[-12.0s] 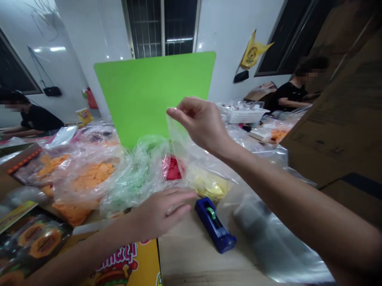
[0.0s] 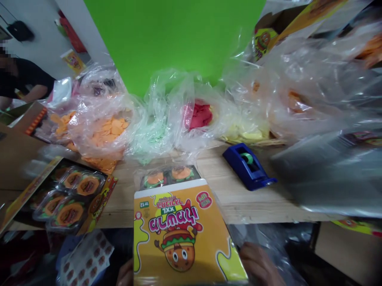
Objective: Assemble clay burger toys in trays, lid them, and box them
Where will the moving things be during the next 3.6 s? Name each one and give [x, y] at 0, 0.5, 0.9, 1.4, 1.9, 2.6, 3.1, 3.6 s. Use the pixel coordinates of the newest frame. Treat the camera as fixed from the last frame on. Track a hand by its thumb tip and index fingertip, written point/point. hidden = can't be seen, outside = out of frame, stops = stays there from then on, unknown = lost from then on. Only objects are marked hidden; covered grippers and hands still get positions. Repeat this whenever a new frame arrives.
yellow burger toy box: [179, 230] [175, 199] [172, 166] [175, 170] stops
clear plastic wrapping bag: [179, 238] [176, 202] [172, 162] [169, 153] [164, 150] [222, 164] [176, 157] [177, 160]

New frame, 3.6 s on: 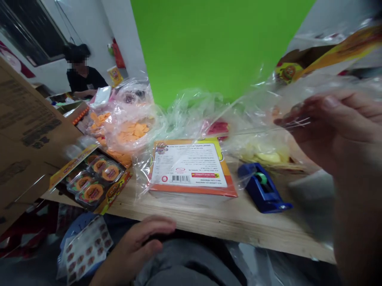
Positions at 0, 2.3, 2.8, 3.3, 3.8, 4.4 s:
clear plastic wrapping bag: [194, 159] [197, 185] [189, 169] [191, 170] [189, 167] [188, 168]
left hand: [170, 238]/[177, 228] [138, 202]/[141, 219] unknown

